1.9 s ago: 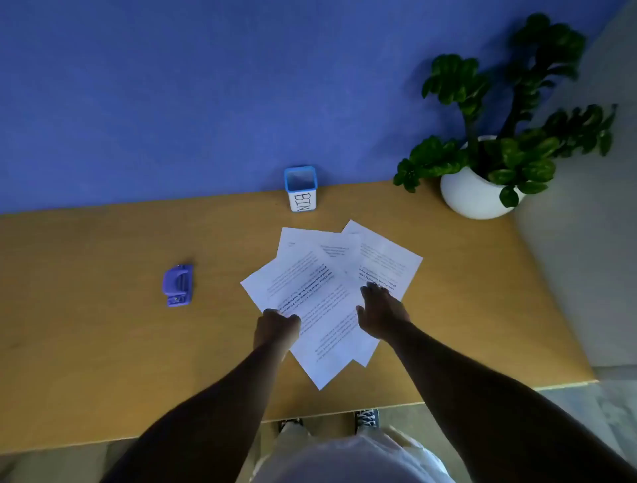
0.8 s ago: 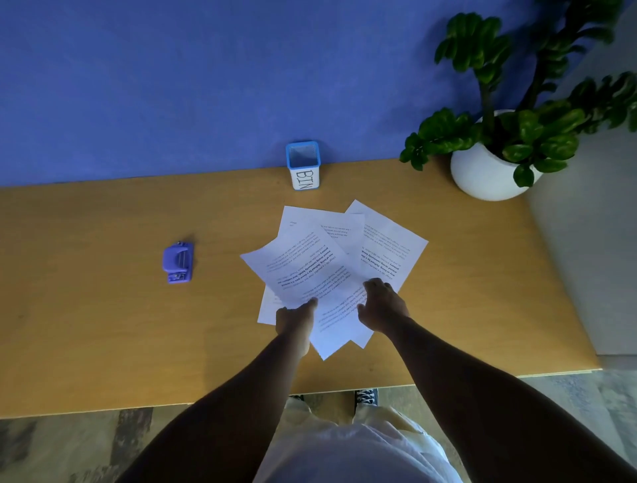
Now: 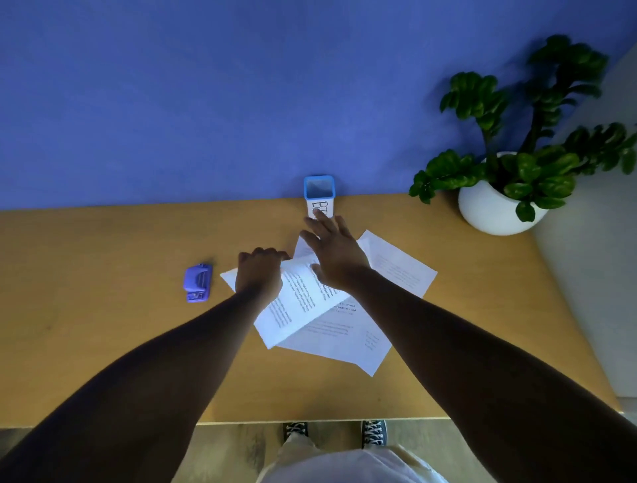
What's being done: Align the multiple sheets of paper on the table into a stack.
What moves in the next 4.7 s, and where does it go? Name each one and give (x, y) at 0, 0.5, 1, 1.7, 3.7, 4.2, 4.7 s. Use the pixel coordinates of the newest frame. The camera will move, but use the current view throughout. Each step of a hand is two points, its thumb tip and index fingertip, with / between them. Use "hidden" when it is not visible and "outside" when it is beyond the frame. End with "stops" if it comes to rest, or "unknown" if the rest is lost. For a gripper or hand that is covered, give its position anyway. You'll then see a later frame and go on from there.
printed paper sheet: (294, 297) (337, 279) (364, 278) (367, 285) (316, 304) (311, 304) (304, 304)
printed paper sheet: (328, 329) (328, 329) (311, 282) (312, 274) (278, 283) (270, 284) (262, 283)
printed paper sheet: (396, 274) (396, 274) (396, 274) (396, 274) (396, 274) (382, 279) (375, 282)
left hand: (272, 267)/(286, 253) (288, 248)/(279, 215) (304, 286)/(278, 278) (316, 294)/(284, 286) (282, 305)/(287, 301) (278, 305)/(282, 301) (272, 305)/(276, 301)
right hand: (315, 263)/(305, 232) (361, 252)/(354, 249) (399, 281)/(390, 274) (404, 297)/(397, 289) unknown

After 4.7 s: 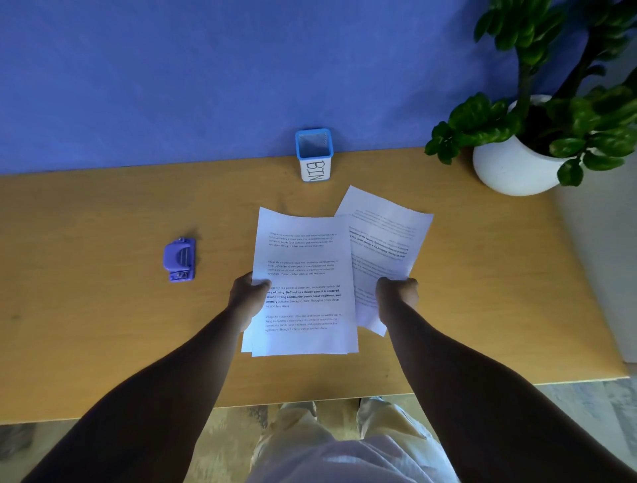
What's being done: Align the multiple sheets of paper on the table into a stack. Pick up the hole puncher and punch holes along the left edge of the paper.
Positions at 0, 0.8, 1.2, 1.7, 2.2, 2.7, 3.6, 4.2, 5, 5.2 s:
printed paper sheet: (304, 285) (300, 282) (313, 294) (327, 306) (327, 306) (327, 306) hidden hidden hidden hidden
printed paper sheet: (256, 279) (256, 340) (290, 347) (293, 368) (293, 368) (293, 368) hidden hidden hidden hidden
printed paper sheet: (380, 254) (414, 247) (362, 244) (344, 249) (325, 253) (320, 262) (307, 264) (315, 240) (325, 209) (326, 210)
left hand: (267, 282)/(271, 277) (260, 290)/(244, 270) (289, 274)/(294, 278) (315, 269)/(305, 270) (278, 276)/(276, 273) (283, 272)/(281, 268) (273, 276)/(275, 261) (280, 253)/(281, 239) (302, 220)/(296, 208) (298, 216)/(295, 206)
right hand: (386, 286)/(396, 281) (408, 277)/(409, 277) (340, 275)/(343, 274) (322, 281)/(325, 284) (382, 262)/(387, 269) (366, 297)/(369, 290) (347, 273)/(370, 263) (347, 245)/(347, 231) (356, 226)/(364, 205) (356, 221)/(362, 208)

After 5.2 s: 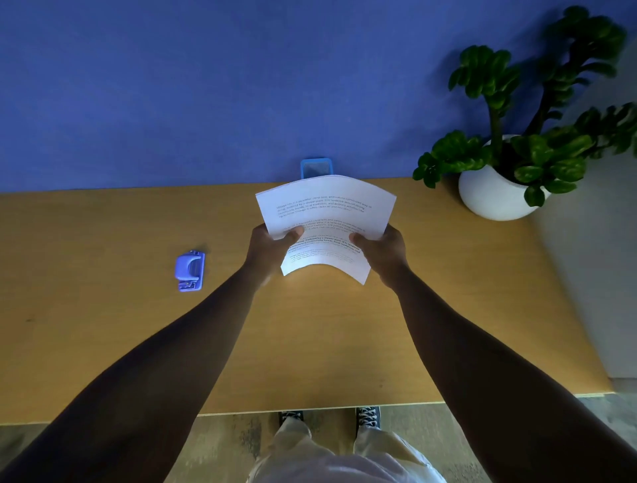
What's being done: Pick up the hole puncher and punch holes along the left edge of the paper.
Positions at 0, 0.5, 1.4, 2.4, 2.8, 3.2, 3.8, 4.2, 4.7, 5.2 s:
printed paper sheet: (325, 224) (325, 229) (342, 205) (332, 227) (336, 242) (335, 236) (330, 244) (335, 223) (336, 201) (316, 196)
left hand: (301, 228)/(298, 220) (298, 237)/(296, 231) (297, 239)/(293, 234) (287, 234)/(285, 230) (294, 251)/(291, 248) (290, 246)/(289, 241) (284, 250)/(279, 249) (274, 232)/(267, 231) (286, 224)/(283, 223) (297, 227)/(293, 228)
right hand: (352, 235)/(358, 223) (354, 231)/(356, 226) (363, 227)/(365, 217) (372, 256)/(378, 241) (377, 266)/(385, 256) (380, 257)/(386, 249) (381, 247)/(382, 244) (385, 235)/(387, 231) (379, 233)/(382, 222) (367, 244)/(376, 230)

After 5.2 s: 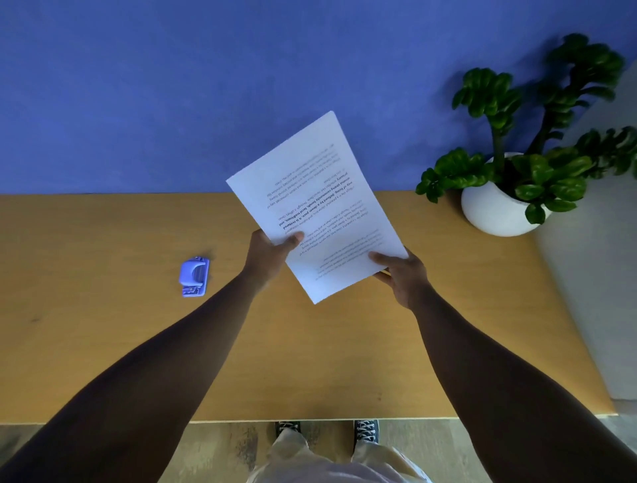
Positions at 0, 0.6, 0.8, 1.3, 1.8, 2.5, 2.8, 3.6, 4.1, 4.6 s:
printed paper sheet: (320, 207) (337, 227) (338, 248) (338, 249) (336, 246) (364, 210) (352, 212) (337, 247) (337, 261) (336, 258)
left hand: (301, 237)/(297, 238) (305, 243)/(302, 235) (310, 254)/(304, 246) (309, 252)/(305, 247) (304, 252)/(303, 253) (293, 247)/(291, 245) (305, 250)/(303, 244) (286, 251)/(286, 249) (295, 270)/(293, 262) (288, 263)/(285, 258)
right hand: (370, 256)/(378, 242) (363, 263)/(367, 248) (363, 268)/(368, 255) (362, 267)/(368, 255) (362, 256)/(364, 250) (374, 245)/(378, 233) (362, 250)/(367, 233) (380, 269)/(386, 257) (380, 283)/(388, 272) (382, 273)/(390, 260)

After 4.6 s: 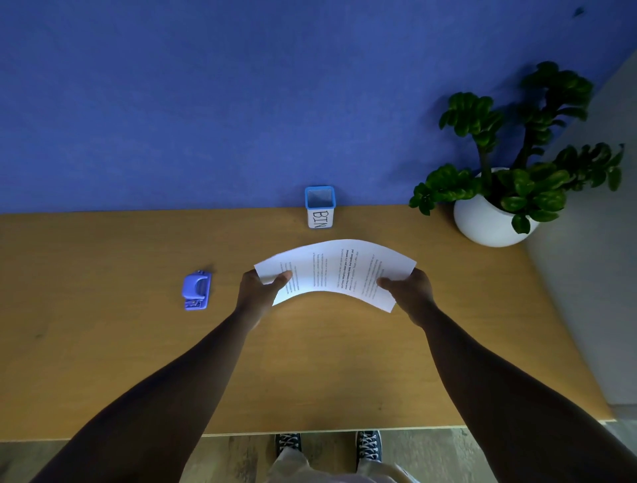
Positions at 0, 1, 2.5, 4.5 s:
printed paper sheet: (334, 269) (334, 264) (330, 259) (332, 295)
left hand: (289, 274)/(286, 270) (270, 255)/(261, 253) (298, 260)/(301, 254) (189, 288)/(188, 292)
right hand: (379, 283)/(386, 270) (383, 270)/(384, 263) (380, 275)/(378, 267) (367, 297)/(361, 294)

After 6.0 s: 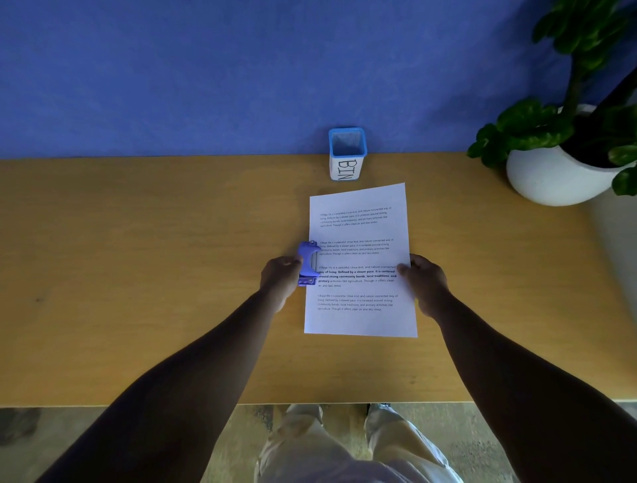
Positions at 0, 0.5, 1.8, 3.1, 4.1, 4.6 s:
left hand: (298, 257)/(302, 271) (302, 260)/(307, 274) (312, 260)/(310, 261) (316, 259)/(301, 258) stops
right hand: (400, 268)/(396, 260) (401, 270)/(397, 262) (411, 271)/(405, 263) (358, 273)/(368, 252) stops

